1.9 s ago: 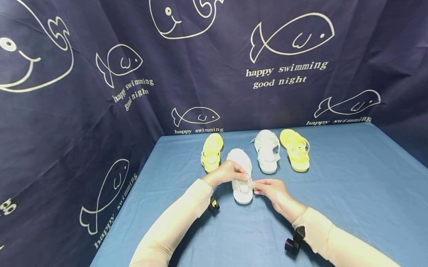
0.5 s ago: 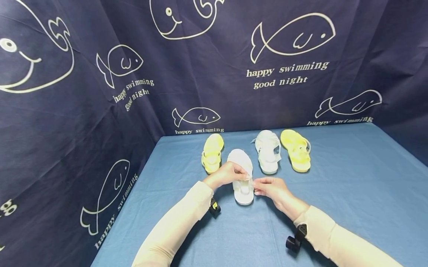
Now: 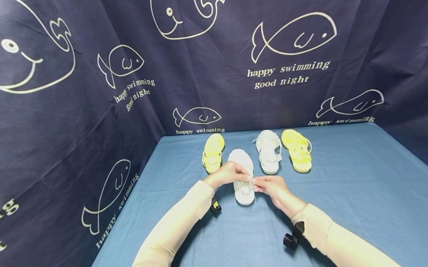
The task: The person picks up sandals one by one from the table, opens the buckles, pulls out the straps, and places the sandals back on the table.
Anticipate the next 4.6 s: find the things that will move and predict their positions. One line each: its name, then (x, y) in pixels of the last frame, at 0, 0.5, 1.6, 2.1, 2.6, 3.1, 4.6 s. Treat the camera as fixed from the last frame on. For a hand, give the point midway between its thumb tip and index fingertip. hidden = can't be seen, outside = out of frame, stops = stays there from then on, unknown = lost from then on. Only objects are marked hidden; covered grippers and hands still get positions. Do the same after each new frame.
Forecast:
right hand: (256, 181) (256, 180) (254, 174) (253, 174) (254, 174) (254, 172) (253, 177)

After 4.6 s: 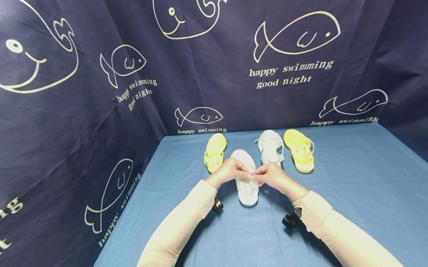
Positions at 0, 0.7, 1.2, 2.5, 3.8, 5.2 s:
left hand: (254, 176) (256, 176) (255, 174) (245, 168) (240, 161) (252, 155)

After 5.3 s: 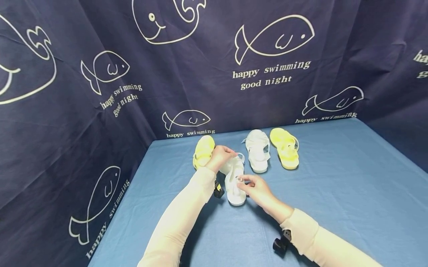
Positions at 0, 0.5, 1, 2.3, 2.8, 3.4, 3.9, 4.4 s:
white sandal: (235, 178) (235, 178) (233, 177) (233, 177) (233, 175) (232, 166) (232, 162) (233, 157)
left hand: (240, 155) (239, 156) (226, 163) (234, 187) (235, 184) (234, 176) (235, 170) (235, 164)
right hand: (243, 182) (244, 183) (246, 186) (247, 188) (245, 186) (244, 178) (243, 172) (243, 166)

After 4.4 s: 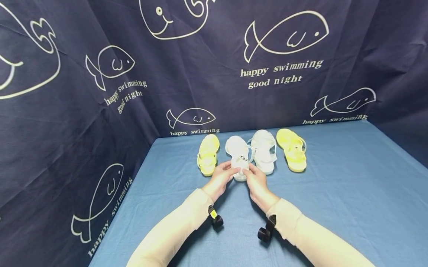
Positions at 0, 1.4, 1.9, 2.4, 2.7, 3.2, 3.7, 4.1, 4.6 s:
left hand: (241, 165) (239, 156) (237, 151) (230, 148) (224, 147) (214, 148) (204, 151) (202, 156) (205, 158)
right hand: (249, 167) (249, 160) (249, 152) (241, 147) (236, 147) (227, 149) (223, 151) (221, 154) (219, 157)

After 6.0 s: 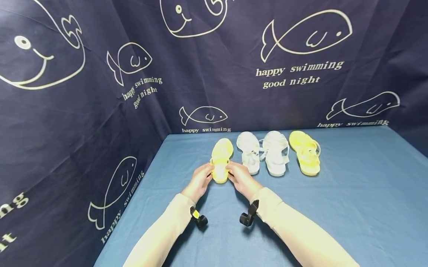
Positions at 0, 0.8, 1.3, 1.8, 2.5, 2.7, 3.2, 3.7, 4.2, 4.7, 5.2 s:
yellow sandal: (221, 160) (223, 167) (223, 170) (223, 173) (224, 177) stops
left hand: (217, 165) (219, 173) (219, 176) (220, 179) (222, 184) stops
right hand: (230, 166) (232, 174) (233, 176) (233, 180) (235, 184) (235, 185) (236, 178) (225, 166) (215, 170) (216, 176) (215, 178)

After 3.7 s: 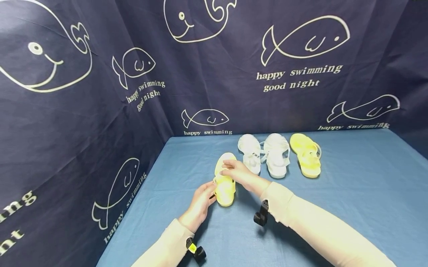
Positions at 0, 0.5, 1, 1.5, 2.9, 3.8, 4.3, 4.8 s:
right hand: (226, 167) (216, 172) (217, 178) (216, 180) (219, 183) stops

